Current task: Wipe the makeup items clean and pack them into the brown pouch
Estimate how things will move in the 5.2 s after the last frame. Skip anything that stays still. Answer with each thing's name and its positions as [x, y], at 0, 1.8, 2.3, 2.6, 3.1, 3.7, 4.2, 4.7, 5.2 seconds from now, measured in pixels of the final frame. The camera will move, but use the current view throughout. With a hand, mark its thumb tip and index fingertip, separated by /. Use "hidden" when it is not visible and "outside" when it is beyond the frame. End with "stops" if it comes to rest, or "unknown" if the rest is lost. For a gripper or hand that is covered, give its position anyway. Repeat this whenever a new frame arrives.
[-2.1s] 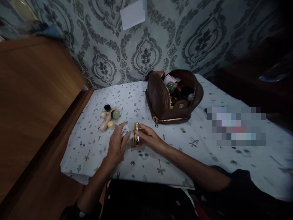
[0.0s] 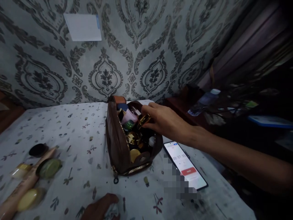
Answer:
gold lipstick tube: [144, 120] [140, 122] [137, 123] stops
green cosmetic jar: [49, 168] [49, 168] [49, 168] [49, 168] [49, 168] [49, 168] [48, 166] [59, 172] [73, 181]
crumpled white wipe: hidden hidden [107, 213] [105, 211] [101, 207] outside [31, 171] [24, 186] [80, 202]
right hand: [144, 124]/[142, 117] [141, 121]/[143, 123] [143, 212]/[136, 215] [134, 211]/outside [133, 208]/[127, 219] outside outside [53, 190]/[59, 163] [80, 198]/[76, 188]

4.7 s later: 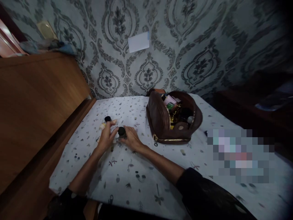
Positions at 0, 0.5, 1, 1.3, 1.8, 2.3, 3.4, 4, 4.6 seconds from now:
green cosmetic jar: [122, 131] [129, 138] [136, 146] [134, 146] [135, 145] [136, 145] [133, 147] [139, 151] [138, 153]
crumpled white wipe: [113, 128] [137, 145] [132, 140] [129, 144] [131, 144] [133, 151] [130, 143] [135, 151] [132, 154]
left hand: [118, 127]/[116, 125] [137, 145]/[138, 143] [135, 139]/[134, 138] [131, 138]/[132, 142] [129, 150]/[130, 139] [128, 153]/[134, 143] [133, 139]/[130, 144] [133, 154]/[135, 147] [129, 154]/[134, 151]
right hand: [120, 139]/[121, 126] [135, 147]/[132, 141] [133, 152]/[135, 144] [132, 153]/[132, 141] [134, 152]/[133, 143] [133, 151]/[131, 142] [136, 155]/[137, 145] [134, 158]/[132, 147] [134, 162]/[131, 148]

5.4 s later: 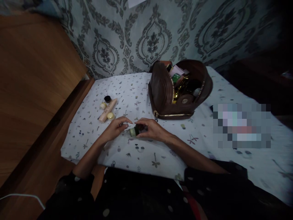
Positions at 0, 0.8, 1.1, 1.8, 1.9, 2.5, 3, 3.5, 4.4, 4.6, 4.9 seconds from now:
green cosmetic jar: [134, 131] [133, 127] [134, 123] [135, 124] [134, 125] [133, 126] [133, 125] [133, 127] [142, 118] [161, 111] [214, 63]
crumpled white wipe: [128, 126] [125, 127] [130, 131] [124, 125] [125, 126] [124, 126] [124, 127] [124, 127] [132, 124] [147, 126] [162, 95]
left hand: [129, 124]/[132, 124] [129, 122]/[130, 122] [131, 125]/[131, 124] [128, 122]/[127, 122] [128, 125]/[128, 121] [133, 131]/[131, 121] [133, 132]/[131, 121] [133, 133]/[130, 121] [136, 121]/[137, 115] [149, 116]/[151, 114] [163, 99]/[179, 89]
right hand: [136, 137]/[133, 125] [134, 134]/[132, 122] [134, 129]/[135, 118] [134, 131]/[134, 121] [135, 132]/[134, 122] [134, 133]/[133, 123] [134, 131]/[133, 124] [135, 129]/[133, 125] [142, 124]/[141, 114] [163, 121]/[164, 99] [215, 72]/[216, 51]

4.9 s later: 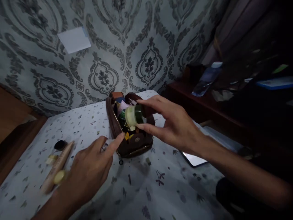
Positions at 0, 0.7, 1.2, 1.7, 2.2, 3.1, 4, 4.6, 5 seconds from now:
green cosmetic jar: [135, 116] [126, 124] [125, 128] [125, 129] hidden hidden hidden hidden hidden
crumpled white wipe: [105, 147] [109, 141] [111, 140] hidden hidden hidden [89, 177] [43, 152] [55, 155]
left hand: [108, 151]/[122, 135] [110, 143]/[122, 132] [110, 144]/[121, 132] [104, 154]/[113, 138] [107, 167]/[116, 157] [100, 172]/[109, 162] [85, 181]/[93, 167] [43, 150]/[46, 145] [66, 144]/[62, 142]
right hand: [138, 125]/[134, 104] [128, 131]/[127, 125] [127, 134]/[126, 130] [140, 137]/[137, 142] [129, 136]/[124, 129] [135, 141]/[141, 149] [133, 146]/[129, 136] [102, 180]/[96, 180] [87, 190]/[84, 194]

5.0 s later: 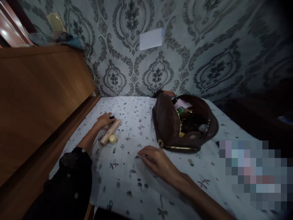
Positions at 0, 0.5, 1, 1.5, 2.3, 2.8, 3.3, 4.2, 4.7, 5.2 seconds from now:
small jar with black lid: [112, 118] [136, 138] [143, 153] [142, 153] [141, 152] [138, 153] [140, 154] [140, 158] [140, 155] [142, 155]
crumpled white wipe: [113, 123] [135, 133] [137, 149] [134, 151] [135, 151] [130, 151] [132, 155] [134, 157] [129, 157] [135, 165]
left hand: [116, 119]/[112, 117] [137, 137]/[137, 131] [139, 149]/[143, 147] [135, 151]/[138, 147] [130, 152]/[138, 151] [131, 155]/[133, 148] [136, 153]/[138, 143] [134, 157]/[138, 154] [132, 158]/[135, 156] [133, 166]/[140, 164]
right hand: [141, 155]/[137, 157] [141, 157]/[141, 144] [140, 158]/[139, 148] [140, 157]/[139, 147] [140, 158]/[138, 147] [137, 160]/[137, 149] [137, 161]/[137, 149] [138, 163]/[136, 153] [137, 161]/[138, 150] [139, 160]/[137, 148]

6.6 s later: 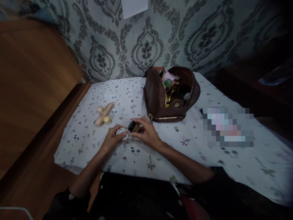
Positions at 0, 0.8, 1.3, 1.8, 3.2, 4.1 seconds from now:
small jar with black lid: [134, 127] [131, 131] [132, 128] [129, 134] [131, 131] [131, 131]
left hand: [129, 132]/[127, 132] [124, 131]/[124, 129] [125, 135]/[129, 130] [124, 130]/[124, 127] [124, 131]/[128, 125] [127, 131]/[130, 126]
right hand: [129, 133]/[130, 121] [130, 135]/[128, 126] [130, 132]/[130, 126] [132, 137]/[128, 129] [132, 130]/[130, 126] [132, 134]/[130, 125]

